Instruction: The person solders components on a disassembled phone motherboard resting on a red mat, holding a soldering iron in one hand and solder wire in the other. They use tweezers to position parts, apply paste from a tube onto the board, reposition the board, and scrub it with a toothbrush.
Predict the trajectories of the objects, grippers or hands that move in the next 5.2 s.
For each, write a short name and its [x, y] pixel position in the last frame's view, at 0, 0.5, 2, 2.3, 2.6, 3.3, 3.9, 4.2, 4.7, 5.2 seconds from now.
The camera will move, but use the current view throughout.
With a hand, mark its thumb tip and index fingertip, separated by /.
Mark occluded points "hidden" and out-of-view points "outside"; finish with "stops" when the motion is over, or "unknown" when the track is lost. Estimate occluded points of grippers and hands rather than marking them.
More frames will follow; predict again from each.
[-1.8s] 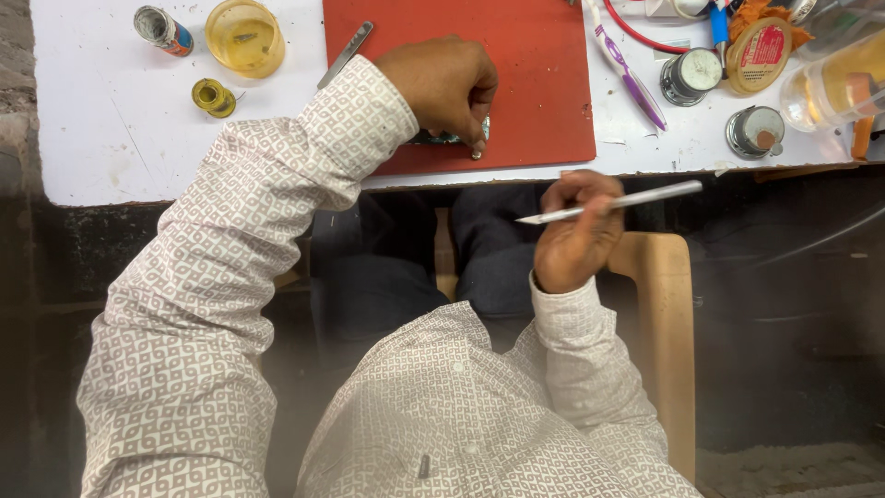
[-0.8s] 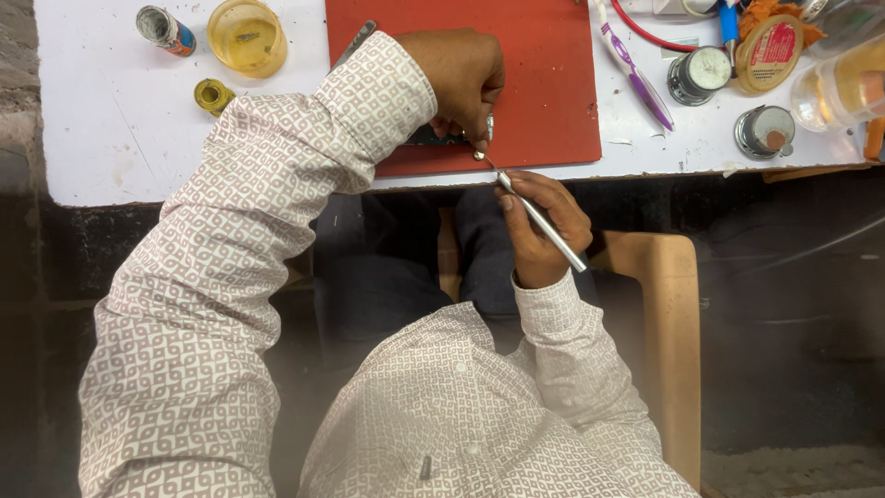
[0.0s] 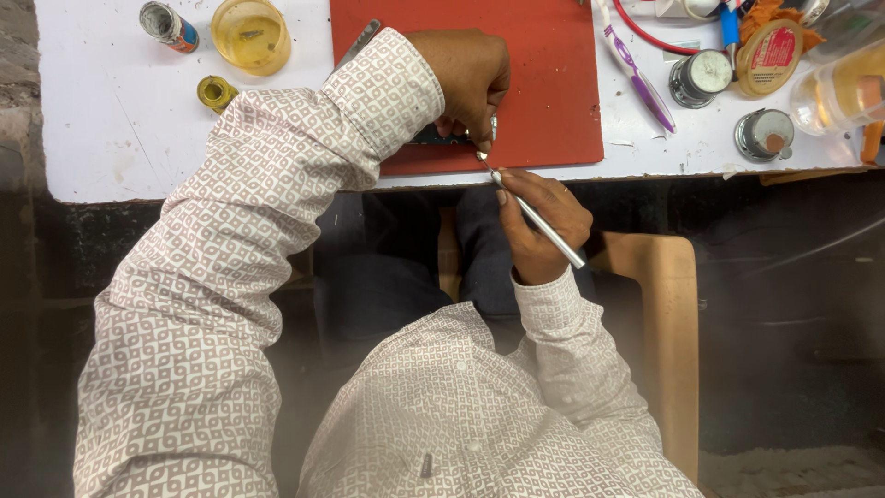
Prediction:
silver craft knife: [534, 216] [534, 210] [548, 204] [542, 207] [543, 209] [546, 200] [552, 203] [548, 207] [545, 209] [538, 206]

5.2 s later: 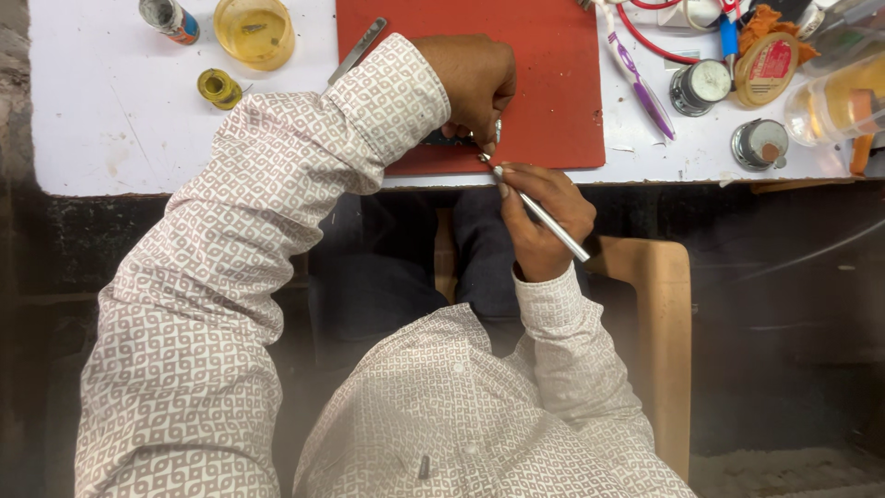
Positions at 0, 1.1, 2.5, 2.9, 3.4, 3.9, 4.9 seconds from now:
silver craft knife: [535, 209] [551, 205] [512, 211] [513, 211] [515, 213] [527, 210] [536, 215]
left hand: [488, 150]/[472, 128] [487, 151]/[471, 127] [475, 162]/[468, 158] [475, 162]/[466, 164] [471, 159]/[468, 158] [400, 208]/[392, 209] [490, 131]/[483, 114]

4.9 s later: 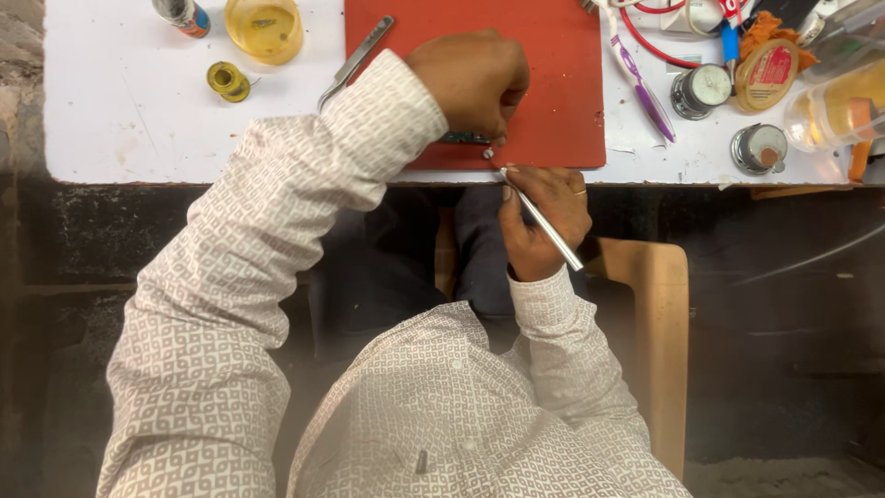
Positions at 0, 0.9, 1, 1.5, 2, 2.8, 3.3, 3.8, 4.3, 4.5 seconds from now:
silver craft knife: [536, 216] [538, 213] [544, 210] [539, 206] [537, 208] [544, 210] [545, 211] [546, 212] [567, 213] [560, 211]
left hand: [493, 132]/[487, 115] [485, 145]/[485, 126] [483, 145]/[483, 127] [484, 145]/[484, 127] [484, 146]/[483, 128] [487, 144]/[483, 127] [486, 142]/[484, 128] [488, 144]/[484, 128] [488, 143]/[487, 126] [483, 144]/[487, 140]
right hand: [509, 182]/[511, 170] [508, 182]/[507, 170] [512, 179]/[511, 165] [507, 179]/[505, 167] [509, 180]/[508, 167] [511, 182]/[510, 170] [511, 182]/[509, 172] [514, 180]/[513, 167] [525, 185]/[528, 176] [523, 181]/[525, 171]

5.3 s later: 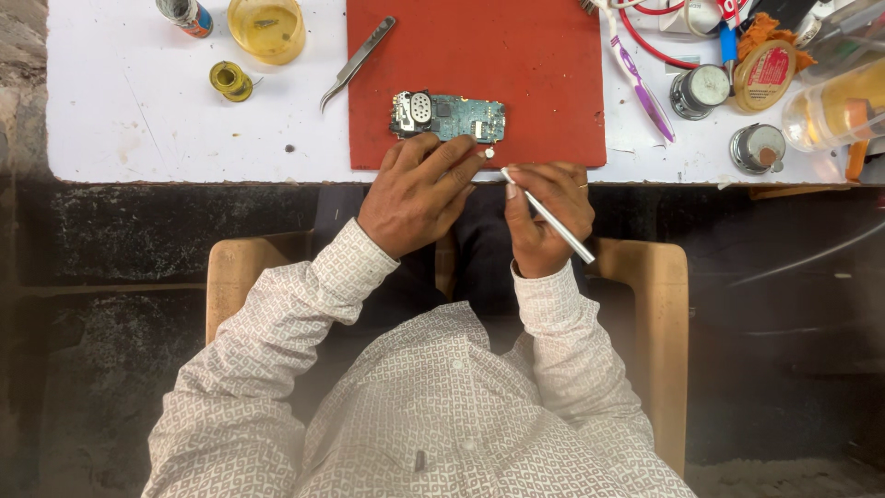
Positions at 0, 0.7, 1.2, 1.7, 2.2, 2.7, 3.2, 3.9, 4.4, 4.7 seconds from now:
silver craft knife: [542, 212] [546, 211] [536, 213] [534, 215] [541, 212] [538, 213] [640, 191] [595, 69] [614, 95] [614, 95]
left hand: [466, 186]/[480, 154] [468, 187]/[482, 154] [467, 187]/[481, 154] [466, 187]/[480, 156] [466, 188]/[481, 156] [468, 187]/[482, 155] [460, 189]/[479, 153] [467, 196]/[481, 162] [467, 213]/[471, 180] [467, 219]/[467, 189]
right hand: [509, 179]/[511, 169] [512, 180]/[513, 170] [510, 181]/[509, 170] [509, 180]/[508, 172] [512, 180]/[512, 172] [509, 180]/[509, 171] [617, 170]/[595, 181] [589, 90]/[599, 66] [670, 48]/outside [688, 42]/outside

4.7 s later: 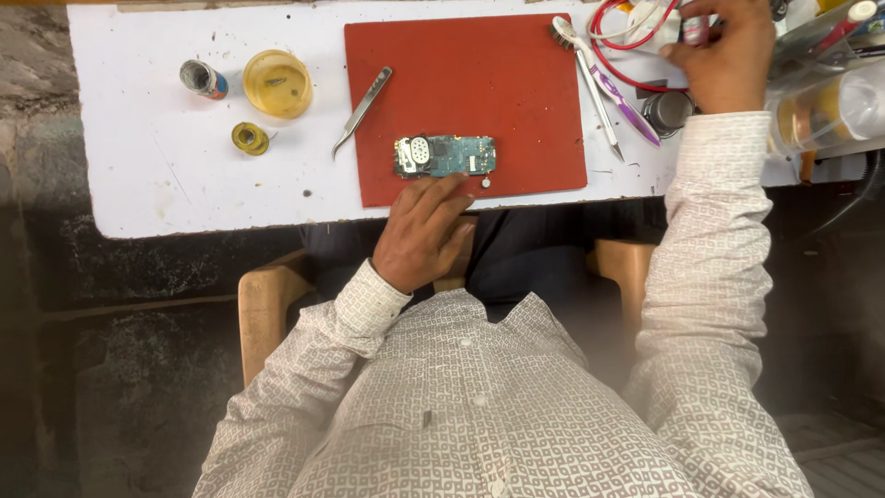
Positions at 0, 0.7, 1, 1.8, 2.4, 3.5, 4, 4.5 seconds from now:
silver craft knife: [599, 105] [599, 105] [599, 105] [612, 177] [573, 224] [553, 200] [555, 219] [552, 219]
white and red glue tube with blue cap: [696, 28] [642, 75] [663, 80] stops
left hand: [465, 226]/[463, 199] [468, 233]/[467, 220] [432, 289]/[428, 273] [482, 256]/[471, 232] [483, 223]/[479, 211] [474, 201]/[472, 184] stops
right hand: [662, 45]/[688, 2] [619, 93]/[630, 69] [624, 120]/[636, 104] [588, 186]/[599, 174] [544, 218]/[542, 208] [525, 185]/[528, 176] [520, 202]/[525, 197] [520, 202]/[525, 197]

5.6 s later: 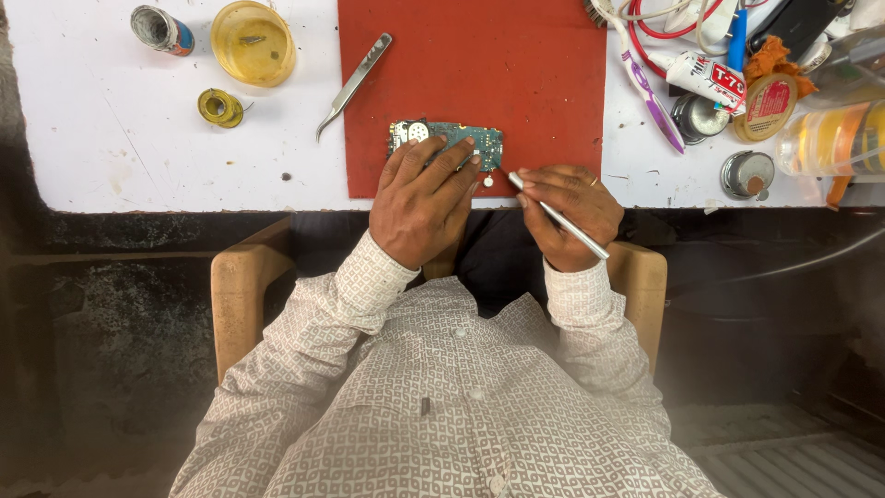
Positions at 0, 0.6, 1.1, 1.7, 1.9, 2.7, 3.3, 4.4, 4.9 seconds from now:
silver craft knife: [552, 212] [556, 217] [610, 177] [592, 129] [594, 132] [557, 217] [558, 220] [550, 226] [583, 210]
left hand: [473, 182]/[475, 162] [475, 181]/[477, 161] [514, 161]/[527, 135] [533, 129]/[538, 107] [529, 130]/[536, 106] [491, 179]/[492, 157] [491, 181]/[490, 160] [489, 179]/[488, 159] [487, 180]/[494, 154]
right hand: [523, 186]/[529, 183] [523, 189]/[528, 187] [570, 151]/[569, 141] [565, 106]/[573, 99] [569, 113]/[577, 107] [533, 190]/[537, 188] [530, 191]/[536, 190] [528, 197]/[532, 199] [559, 179]/[568, 175]

